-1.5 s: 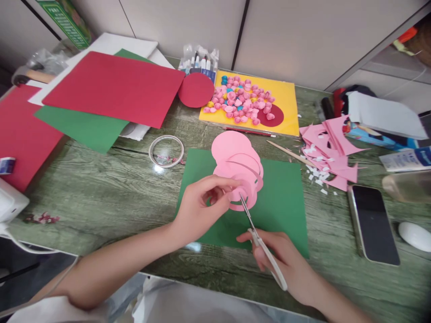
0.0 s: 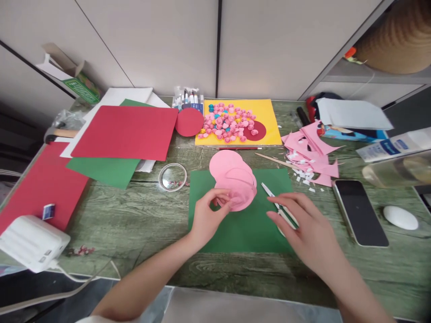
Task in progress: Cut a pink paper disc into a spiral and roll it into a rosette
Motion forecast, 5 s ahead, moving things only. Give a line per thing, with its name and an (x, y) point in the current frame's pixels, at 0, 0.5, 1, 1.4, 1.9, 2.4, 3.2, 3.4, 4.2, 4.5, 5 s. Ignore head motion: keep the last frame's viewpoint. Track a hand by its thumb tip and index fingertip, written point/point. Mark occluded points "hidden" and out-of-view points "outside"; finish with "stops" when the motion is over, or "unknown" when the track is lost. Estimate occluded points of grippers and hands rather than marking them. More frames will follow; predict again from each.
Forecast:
white-handled scissors: (283, 210) (279, 199) stops
pink paper spiral: (237, 194) (234, 193) (238, 197) (240, 197) (238, 203) (237, 203) (238, 193) (234, 195) (241, 199) stops
left hand: (233, 203)/(230, 194) (231, 203)/(220, 181) (226, 200)/(232, 193) (236, 204)/(229, 190) (232, 202)/(225, 191) (235, 204)/(229, 196) (231, 196)/(240, 199) (226, 191)/(238, 197) (227, 192)/(235, 191) (235, 200)/(237, 195) (234, 200)/(236, 197)
right hand: (272, 214)/(270, 202) (244, 197)/(242, 199) (249, 198)/(241, 202) (246, 199)/(242, 203) (243, 202)/(244, 214) (244, 198)/(245, 195) (254, 199)/(245, 197) (248, 202)/(240, 200) (242, 204)/(244, 204) (243, 205)/(244, 207) (260, 188)/(259, 186)

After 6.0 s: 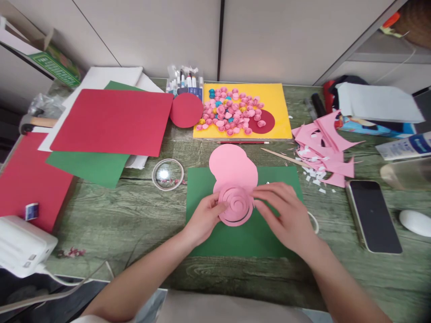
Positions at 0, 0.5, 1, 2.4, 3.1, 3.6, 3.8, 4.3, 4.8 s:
pink paper spiral: (236, 205) (244, 217) (244, 222) (236, 206) (240, 204) stops
roll of double-sided tape: (168, 174) (168, 174) (168, 174) (168, 174) (168, 174) (166, 173) (169, 172) (209, 184) (226, 196)
left hand: (235, 202)/(236, 201) (235, 208)/(242, 206) (240, 221)/(246, 207) (234, 204)/(235, 195) (196, 192)/(202, 180) (174, 186)/(174, 185) (184, 186)/(184, 183) (215, 201)/(219, 194) (232, 215)/(238, 210)
right hand: (257, 203)/(250, 198) (256, 210)/(243, 191) (255, 205)/(246, 200) (245, 186)/(235, 179) (257, 210)/(248, 196) (247, 227)/(237, 213) (251, 225)/(238, 214) (273, 211)/(272, 196) (253, 211)/(247, 194)

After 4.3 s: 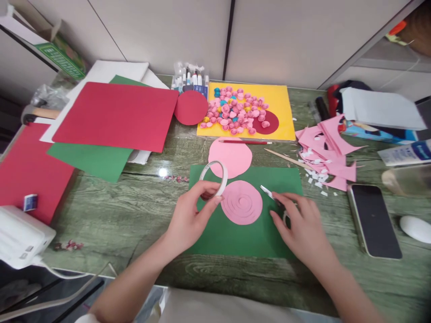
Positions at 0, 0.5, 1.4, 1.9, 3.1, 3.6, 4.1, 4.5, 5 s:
roll of double-sided tape: (213, 180) (230, 193) (234, 194) (231, 193) (231, 197) (229, 195) (231, 196) (194, 166) (184, 161)
small white piece of tape: hidden hidden hidden hidden hidden hidden hidden (272, 191) (249, 208)
left hand: (218, 198)/(223, 191) (235, 213)/(241, 208) (237, 215)/(245, 210) (235, 213)/(243, 208) (237, 220)/(246, 217) (235, 215)/(243, 211) (237, 222)/(247, 217) (206, 183)/(208, 179) (252, 224)/(254, 222)
right hand: (275, 211)/(274, 196) (256, 210)/(251, 192) (256, 209)/(255, 207) (258, 209)/(252, 204) (253, 211)/(255, 215) (254, 210)/(253, 210) (256, 207)/(257, 211) (281, 195)/(275, 191) (260, 230)/(251, 208)

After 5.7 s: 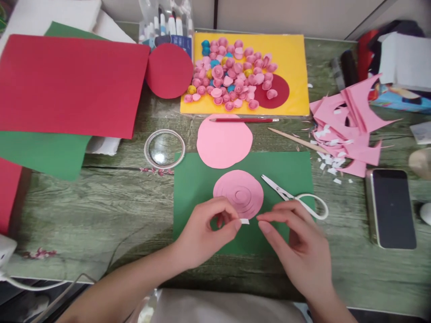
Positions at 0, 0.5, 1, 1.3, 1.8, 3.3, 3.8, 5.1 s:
small white piece of tape: (244, 221) (257, 207) (241, 194) stops
left hand: (238, 221)/(236, 228) (224, 212)/(234, 207) (224, 212)/(234, 201) (224, 213)/(234, 202) (224, 211)/(234, 202) (224, 211)/(235, 200) (225, 210)/(235, 199) (227, 212)/(238, 197)
right hand: (262, 222)/(260, 222) (263, 207)/(262, 215) (246, 195)/(245, 200) (246, 194)/(245, 201) (246, 194)/(247, 201) (245, 193)/(247, 198) (246, 192)/(247, 198) (267, 212)/(257, 203)

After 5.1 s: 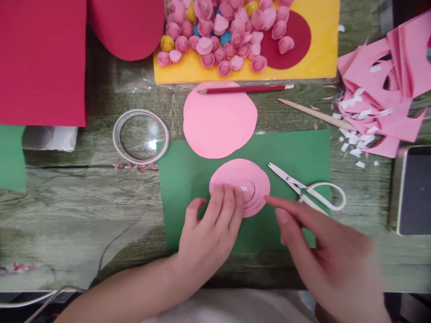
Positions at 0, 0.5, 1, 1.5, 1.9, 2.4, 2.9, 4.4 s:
white-handled scissors: (305, 189) (305, 189) (305, 189) (305, 189) (305, 189) (305, 189) (298, 190) (330, 250)
pink paper spiral: (240, 188) (240, 188) (240, 188) (240, 188) (240, 188) (241, 197) (260, 258) (249, 214)
left hand: (226, 213)/(239, 192) (227, 213)/(239, 193) (228, 213)/(239, 195) (227, 196)/(232, 183) (234, 166)/(229, 161) (246, 171)/(238, 152) (282, 269)/(265, 215) (258, 224)/(254, 213)
right hand: (277, 215)/(264, 201) (260, 210)/(247, 194) (259, 206)/(247, 194) (266, 212)/(245, 194) (265, 209)/(243, 191) (260, 207)/(243, 193) (318, 206)/(319, 193) (326, 271)/(302, 234)

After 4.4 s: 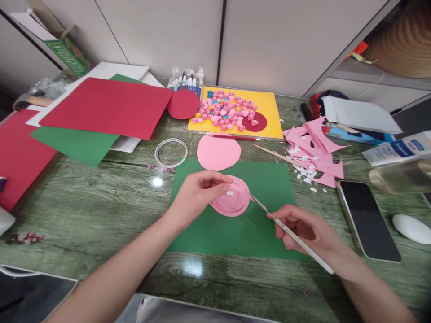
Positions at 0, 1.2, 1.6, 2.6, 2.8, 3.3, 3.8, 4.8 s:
left hand: (232, 187)/(231, 184) (233, 189)/(233, 185) (232, 188)/(232, 185) (235, 193)/(235, 190) (235, 194)/(237, 192) (237, 196)/(239, 194) stops

